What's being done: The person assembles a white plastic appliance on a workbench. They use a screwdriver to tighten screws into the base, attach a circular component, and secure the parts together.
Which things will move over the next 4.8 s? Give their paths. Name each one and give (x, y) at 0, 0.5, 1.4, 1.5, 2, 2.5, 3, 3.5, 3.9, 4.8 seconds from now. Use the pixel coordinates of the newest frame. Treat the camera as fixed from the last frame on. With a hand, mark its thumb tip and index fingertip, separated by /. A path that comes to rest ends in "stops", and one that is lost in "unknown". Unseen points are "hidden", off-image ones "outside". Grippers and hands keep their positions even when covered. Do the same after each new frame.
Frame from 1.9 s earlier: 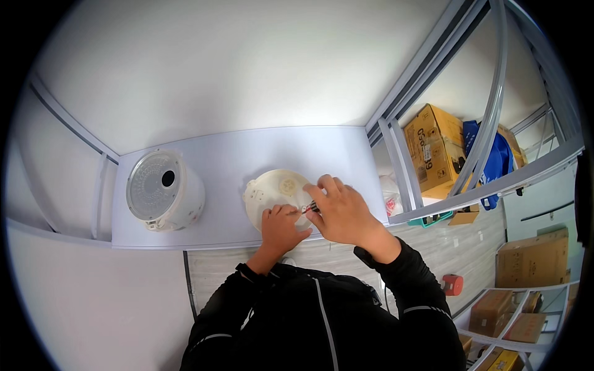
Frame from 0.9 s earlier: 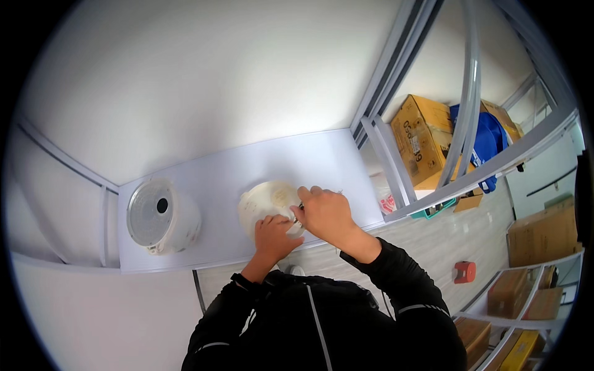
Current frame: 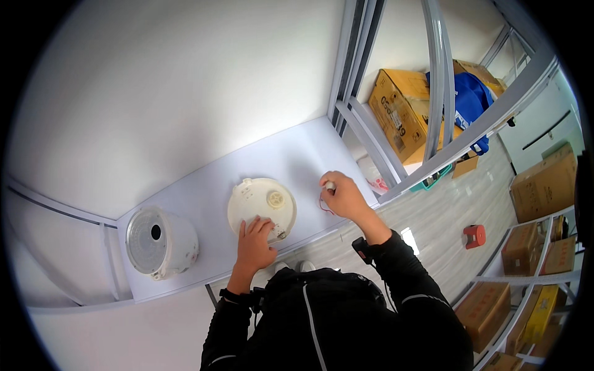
red and black screwdriver with white cap: (330, 188) (333, 196) (326, 192) (327, 192) (306, 216) (321, 207) (300, 237) (306, 224) (294, 216) (315, 218)
left hand: (270, 246)/(272, 227) (285, 237)/(281, 224) (274, 234)/(272, 227) (274, 234)/(273, 227) (277, 229)/(276, 222) (266, 233)/(265, 227) (269, 243)/(268, 238) (273, 238)/(271, 234) (280, 227)/(278, 225) (281, 228)/(282, 227)
right hand: (324, 191)/(323, 186) (329, 198)/(332, 194) (325, 191)/(326, 191) (325, 191)/(326, 192) (301, 216)/(301, 216) (312, 210)/(315, 207) (295, 245)/(298, 238) (305, 229)/(303, 226) (290, 222)/(289, 217) (287, 225)/(285, 221)

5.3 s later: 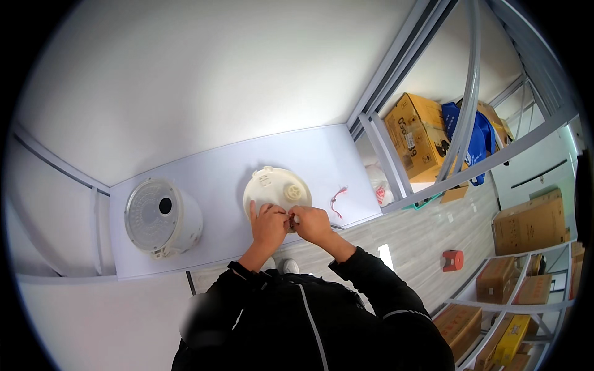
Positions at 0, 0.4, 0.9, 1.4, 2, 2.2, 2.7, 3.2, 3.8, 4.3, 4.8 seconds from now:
red and black screwdriver with white cap: (299, 219) (297, 215) (300, 212) (319, 197) (305, 209) (304, 210) (300, 207) (300, 211) stops
left hand: (287, 222)/(288, 219) (287, 222)/(288, 218) (287, 222)/(287, 219) (290, 224)/(288, 222) (289, 225)/(289, 223) (290, 225)/(289, 223) (290, 226)/(289, 223) (290, 229)/(290, 222) (297, 239)/(288, 212) stops
right hand: (292, 221)/(291, 215) (291, 217)/(291, 212) (291, 216)/(294, 209) (312, 200)/(316, 172) (300, 216)/(304, 197) (300, 216)/(303, 198) (296, 216)/(298, 195) (294, 215)/(293, 191) (301, 215)/(306, 199) (299, 216)/(308, 197) (304, 213)/(310, 194)

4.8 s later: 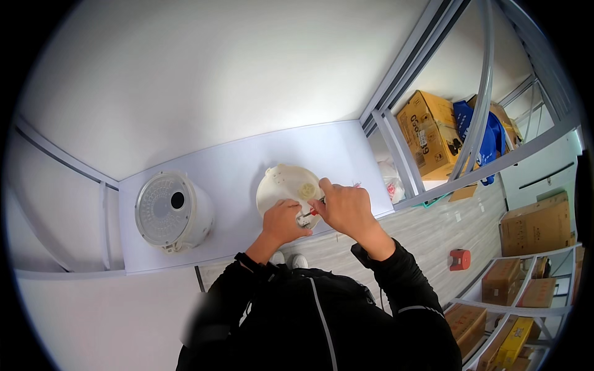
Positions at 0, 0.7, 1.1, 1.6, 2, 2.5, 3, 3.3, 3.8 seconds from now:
red and black screwdriver with white cap: (316, 210) (314, 208) (315, 210) (315, 208) (315, 209) (315, 207) (324, 198) (334, 191) (342, 191)
left hand: (310, 233)/(300, 211) (306, 234)/(298, 210) (308, 233)/(299, 211) (310, 231)/(301, 210) (311, 231)/(299, 211) (310, 232)/(300, 212) (301, 235)/(298, 216) (308, 222)/(295, 203) (302, 221)/(297, 203)
right hand: (318, 209)/(325, 189) (310, 204)/(318, 187) (310, 209)/(313, 186) (316, 207)/(321, 186) (319, 210)/(322, 189) (321, 205)/(325, 185) (318, 205)/(320, 186) (326, 196)/(333, 181) (334, 196)/(343, 181)

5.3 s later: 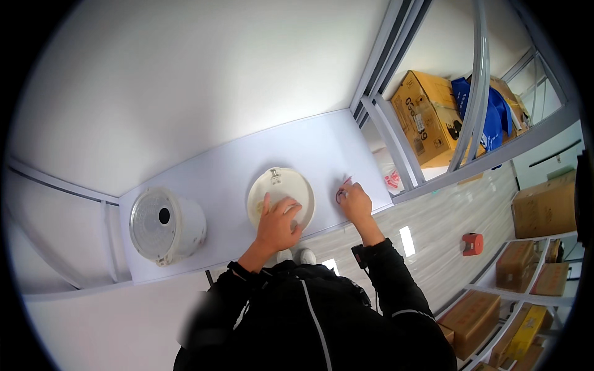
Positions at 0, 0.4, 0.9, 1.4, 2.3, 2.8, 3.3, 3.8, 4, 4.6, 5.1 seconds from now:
red and black screwdriver with white cap: (342, 194) (343, 193) (344, 194) (304, 218) (301, 222) (300, 222) (303, 220) (322, 202) (317, 206) (314, 202) (308, 209)
left hand: (297, 225)/(300, 208) (283, 228)/(284, 212) (287, 233)/(289, 218) (294, 236)/(288, 215) (293, 244)/(291, 210) (295, 244)/(290, 210) (294, 236)/(290, 210) (298, 233)/(288, 212) (299, 233)/(288, 208) (303, 241)/(291, 202) (305, 239)/(290, 201)
right hand: (342, 195)/(342, 191) (341, 194)/(341, 192) (340, 194)/(341, 192) (300, 221)/(297, 219) (295, 226)/(295, 226) (297, 225)/(297, 226) (298, 224)/(295, 220) (322, 211)/(309, 190) (316, 207)/(311, 188) (309, 205)/(307, 182) (304, 214)/(303, 200)

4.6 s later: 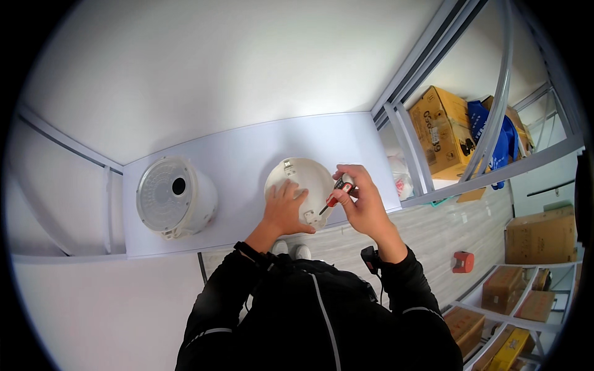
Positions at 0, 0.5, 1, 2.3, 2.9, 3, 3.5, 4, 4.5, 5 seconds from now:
red and black screwdriver with white cap: (339, 191) (328, 198) (329, 200) (326, 202) (329, 205) (328, 205) (326, 204) (326, 198) (328, 199) (397, 181)
right hand: (334, 193)/(335, 171) (323, 203)/(326, 189) (323, 206)/(325, 191) (320, 207)/(332, 186) (321, 205)/(331, 186) (322, 206)/(332, 186) (324, 208)/(333, 186) (326, 206)/(331, 188) (323, 204)/(332, 190) (381, 171)/(396, 169)

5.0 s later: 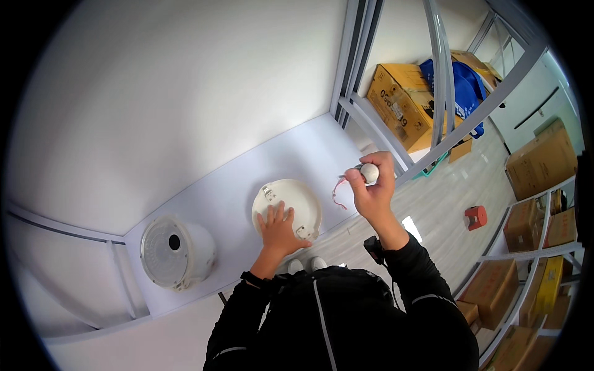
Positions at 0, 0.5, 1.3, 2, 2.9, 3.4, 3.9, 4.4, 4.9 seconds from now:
round cream plastic lid: (287, 211) (287, 208) (292, 208) (294, 206) stops
red and black screwdriver with white cap: (366, 173) (342, 194) (332, 191) (311, 224) (315, 221) stops
left hand: (310, 246)/(289, 210) (308, 240)/(289, 206) (307, 244)/(295, 207) (317, 239)/(297, 207) (321, 237)/(300, 206) stops
right hand: (346, 170)/(360, 162) (341, 196)/(341, 191) (331, 193)/(331, 188) (313, 227)/(307, 222) stops

